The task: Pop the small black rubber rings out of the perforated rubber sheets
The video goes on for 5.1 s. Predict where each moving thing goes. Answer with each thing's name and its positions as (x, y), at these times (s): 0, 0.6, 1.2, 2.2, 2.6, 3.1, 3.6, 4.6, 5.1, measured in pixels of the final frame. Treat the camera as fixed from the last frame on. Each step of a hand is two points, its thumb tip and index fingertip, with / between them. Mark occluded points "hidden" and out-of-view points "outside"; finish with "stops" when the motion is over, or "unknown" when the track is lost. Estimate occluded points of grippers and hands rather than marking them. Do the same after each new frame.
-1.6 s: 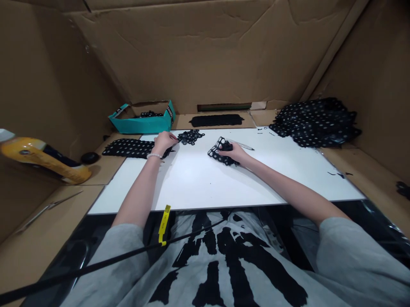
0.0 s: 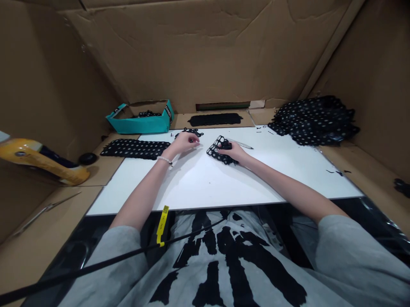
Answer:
left hand: (199, 144)/(198, 144) (211, 147)/(214, 149) (187, 136)/(187, 134) (177, 132)/(178, 132) (210, 144)/(209, 141) (214, 146)/(216, 149) (184, 130)/(187, 133) (196, 136)/(198, 136) (207, 146)/(205, 146)

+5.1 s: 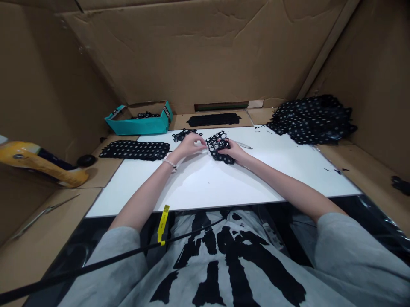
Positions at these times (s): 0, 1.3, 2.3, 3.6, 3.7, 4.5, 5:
left hand: (206, 147)/(204, 146) (199, 139)/(199, 136) (187, 133)/(187, 128) unknown
right hand: (218, 152)/(218, 142) (216, 149)/(220, 148) (214, 150)/(218, 149) (213, 154)/(218, 151) (213, 154)/(217, 151) (216, 149)/(215, 148) (214, 152)/(219, 150)

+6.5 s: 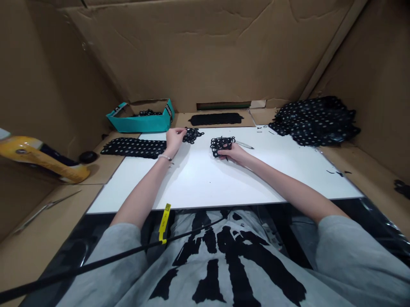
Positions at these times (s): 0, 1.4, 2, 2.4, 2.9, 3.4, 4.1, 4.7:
black perforated rubber sheet: (222, 146) (225, 144) (224, 145) (224, 144) (224, 144) (222, 146) (226, 162) hidden
left hand: (186, 131)/(188, 132) (217, 150)/(217, 150) (215, 143)/(214, 149) (213, 140)/(213, 146) (213, 139)/(213, 143) (178, 126)/(182, 128) (195, 135)/(198, 131) (180, 142)/(185, 139)
right hand: (215, 154)/(218, 151) (214, 147)/(218, 150) (214, 148)/(218, 149) (214, 148)/(218, 149) (214, 148)/(219, 149) (214, 154)/(219, 153) (241, 188)/(247, 182) unknown

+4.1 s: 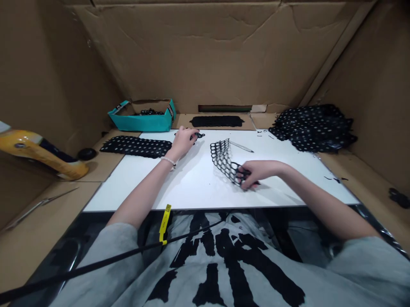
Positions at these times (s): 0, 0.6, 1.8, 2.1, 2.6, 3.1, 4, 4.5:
black perforated rubber sheet: (226, 165) hidden (219, 87) (204, 77) (216, 121) stops
left hand: (196, 136)/(199, 133) (181, 143)/(185, 140) (185, 149)/(191, 146) (186, 150)/(192, 147) (185, 149)/(191, 147) (186, 151)/(191, 149) (187, 153)/(193, 152) (187, 154)/(193, 154)

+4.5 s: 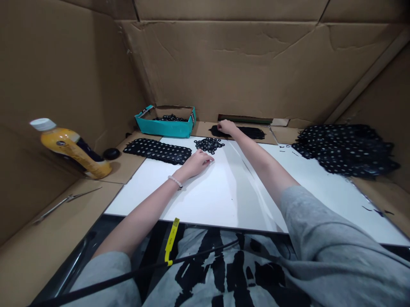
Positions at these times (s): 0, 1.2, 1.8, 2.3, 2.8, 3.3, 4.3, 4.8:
black perforated rubber sheet: (158, 151) (156, 151) (165, 151) (223, 176) (226, 172) stops
white pen-shaped pick tool: hidden hidden (263, 159) (298, 152) (283, 161) (285, 161) (275, 165) (272, 167)
left hand: (209, 162)/(214, 162) (182, 148)/(185, 146) (189, 144)/(184, 146) (246, 173)/(244, 174) (252, 167)/(247, 165) stops
right hand: (220, 130)/(218, 130) (218, 133)/(214, 134) (266, 160)/(264, 159) (271, 143)/(268, 147) (254, 165)/(254, 162) (256, 162)/(260, 163) (255, 162)/(256, 165) (254, 162)/(255, 165)

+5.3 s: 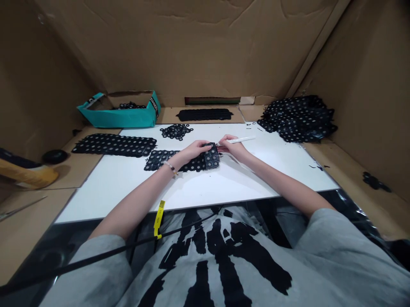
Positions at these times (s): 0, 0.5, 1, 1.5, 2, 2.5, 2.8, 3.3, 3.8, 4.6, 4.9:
white pen-shaped pick tool: (238, 141) (234, 143) (233, 144) (238, 140) (238, 142) (231, 147) (230, 146) (239, 139) (236, 143) stops
left hand: (215, 147)/(215, 149) (215, 148)/(214, 150) (215, 147)/(214, 148) (216, 152)/(212, 153) (216, 151)/(210, 153) (216, 152)/(208, 153) (216, 152)/(210, 153) (214, 149)/(209, 149) (215, 149)/(213, 152) (215, 154)/(213, 150) (215, 154)/(214, 147)

